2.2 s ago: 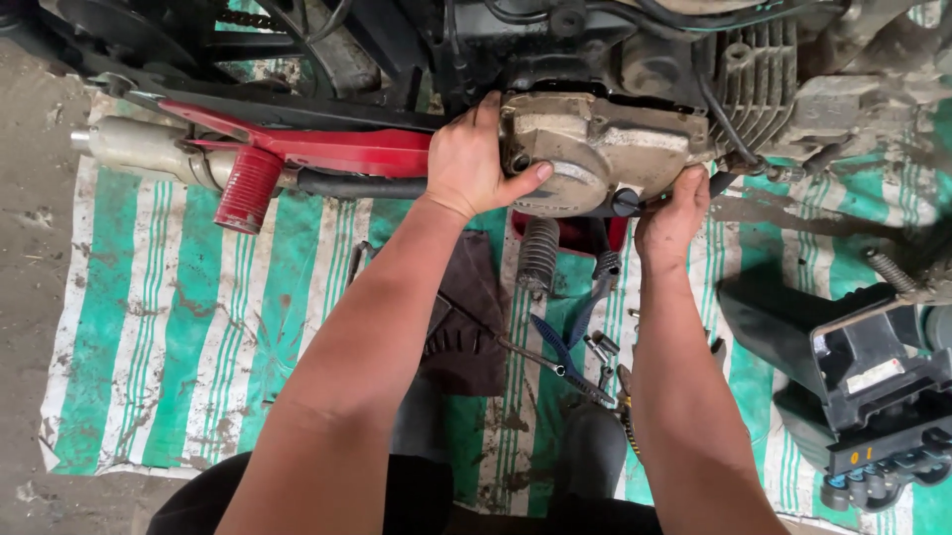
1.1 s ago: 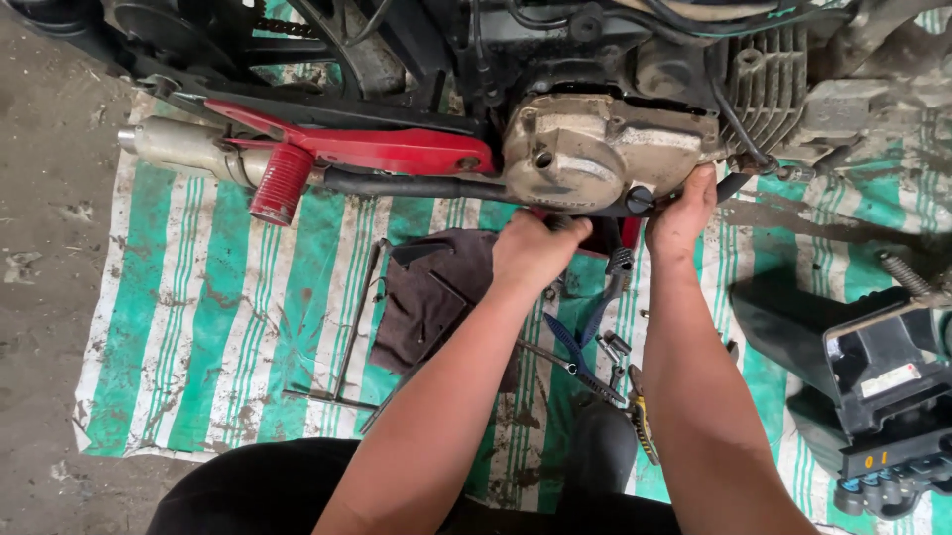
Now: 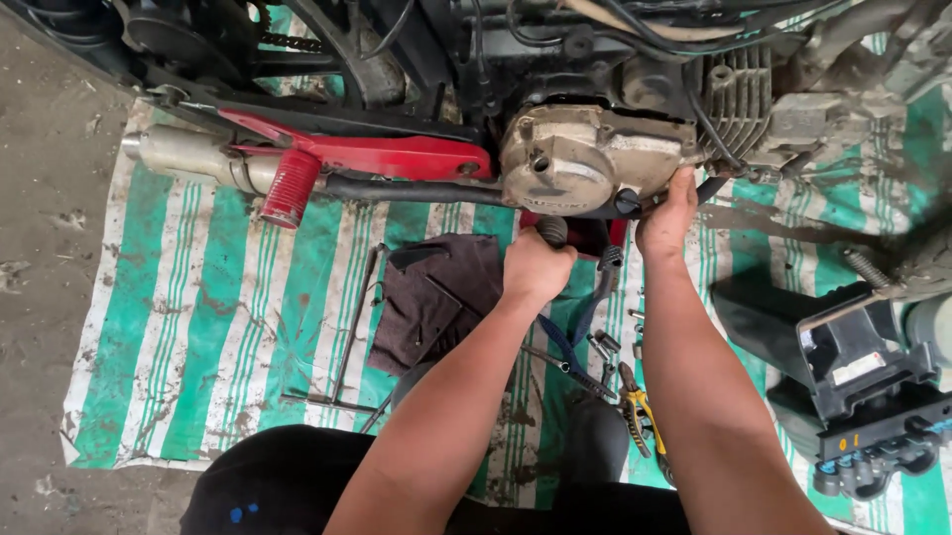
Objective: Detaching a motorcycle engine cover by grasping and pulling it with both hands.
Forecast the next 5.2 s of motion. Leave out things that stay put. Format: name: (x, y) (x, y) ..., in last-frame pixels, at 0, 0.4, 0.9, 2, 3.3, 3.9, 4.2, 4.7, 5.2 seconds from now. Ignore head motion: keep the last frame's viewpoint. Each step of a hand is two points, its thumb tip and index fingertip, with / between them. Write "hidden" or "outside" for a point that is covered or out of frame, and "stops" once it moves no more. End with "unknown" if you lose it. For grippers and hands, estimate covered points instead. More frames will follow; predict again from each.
left hand: (570, 254)/(547, 249) (575, 249)/(550, 248) (582, 236)/(550, 248) (512, 252)/(480, 262) (445, 281)/(424, 248) (510, 187)/(495, 123) (537, 195)/(512, 101) (552, 205)/(515, 110) (558, 202)/(510, 118)
right hand: (689, 157)/(677, 154) (685, 162)/(674, 162) (703, 279)/(745, 268) (710, 464)/(706, 458) (670, 356)/(679, 336) (682, 189)/(683, 196) (671, 179)/(670, 179) (647, 187)/(656, 193) (647, 188)/(660, 193)

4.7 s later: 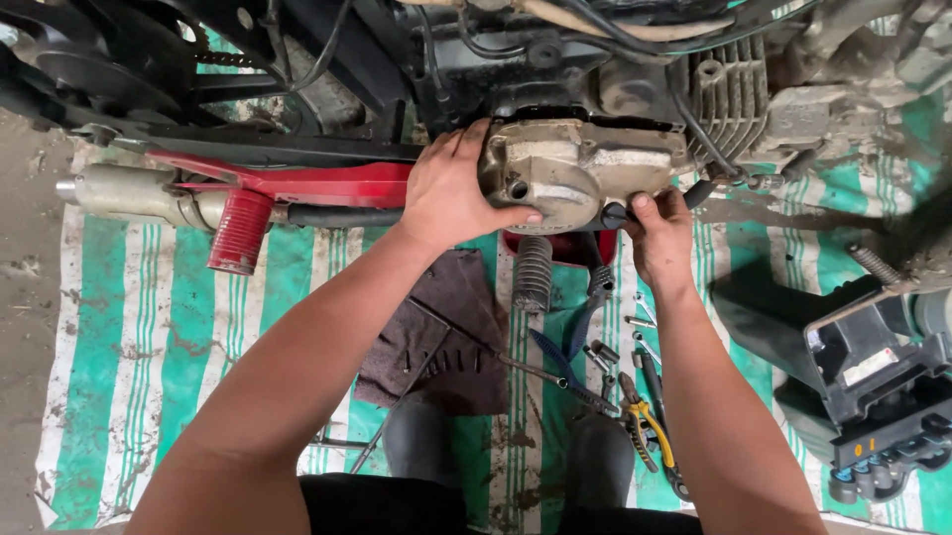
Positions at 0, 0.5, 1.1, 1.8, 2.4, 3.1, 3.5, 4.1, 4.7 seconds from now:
right hand: (638, 188)/(648, 192) (638, 189)/(652, 192) (637, 186)/(657, 190) (642, 183)/(657, 184) (640, 188)/(662, 190) (648, 187)/(667, 194) (644, 187)/(663, 191) (641, 189)/(661, 189) (671, 182)/(662, 171)

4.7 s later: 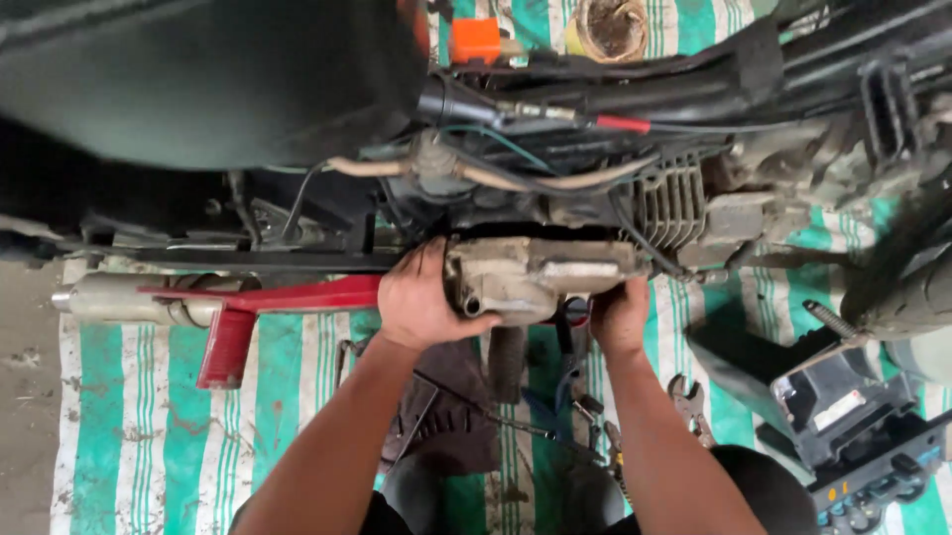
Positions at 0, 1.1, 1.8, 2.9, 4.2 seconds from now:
silver Suzuki engine cover: (541, 276) (540, 268) (526, 307) (526, 307) (517, 284)
left hand: (500, 318)/(444, 237) (501, 315)/(447, 229) (404, 437)/(378, 376) (428, 317)/(458, 310) (444, 298)/(458, 284)
right hand: (630, 260)/(622, 247) (639, 256)/(617, 253) (680, 462)/(726, 427) (622, 333)/(655, 304) (515, 324)/(529, 226)

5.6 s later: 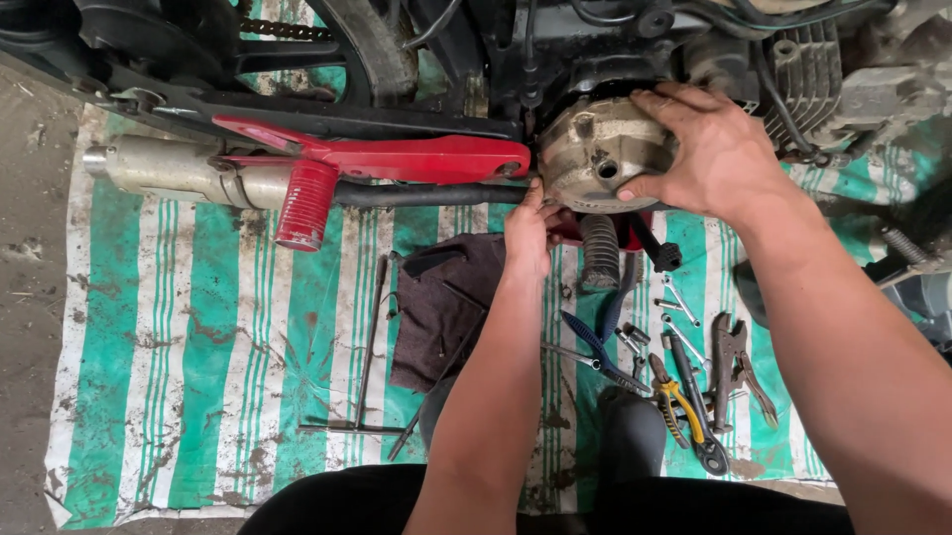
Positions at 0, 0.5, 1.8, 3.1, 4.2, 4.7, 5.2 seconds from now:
left hand: (538, 177)/(557, 194) (538, 179)/(557, 196) (540, 182)/(568, 201) (531, 178)/(540, 185) (542, 154)/(535, 169) (537, 158)/(547, 168) (535, 159)/(544, 170)

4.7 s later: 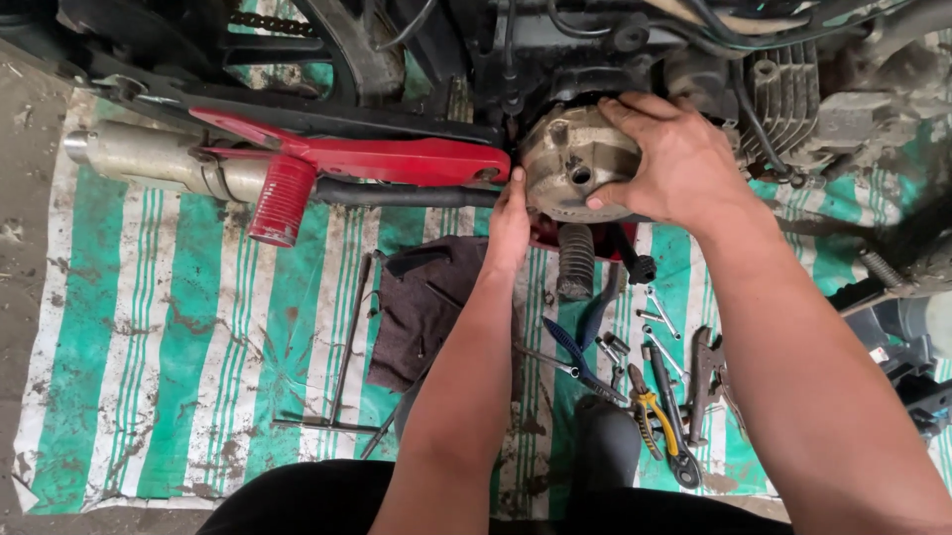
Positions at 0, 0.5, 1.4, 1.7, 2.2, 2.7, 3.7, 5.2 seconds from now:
left hand: (518, 170)/(531, 179) (517, 170)/(528, 181) (516, 170)/(530, 180) (517, 170)/(536, 184) (518, 173)/(536, 188) (519, 173)/(535, 180) (522, 172)/(538, 179) (563, 209)/(543, 94)
right hand: (592, 208)/(604, 102) (590, 209)/(603, 103) (589, 207)/(602, 102) (589, 209)/(604, 104) (592, 205)/(606, 102) (595, 204)/(606, 100) (599, 202)/(608, 99) (668, 177)/(674, 172)

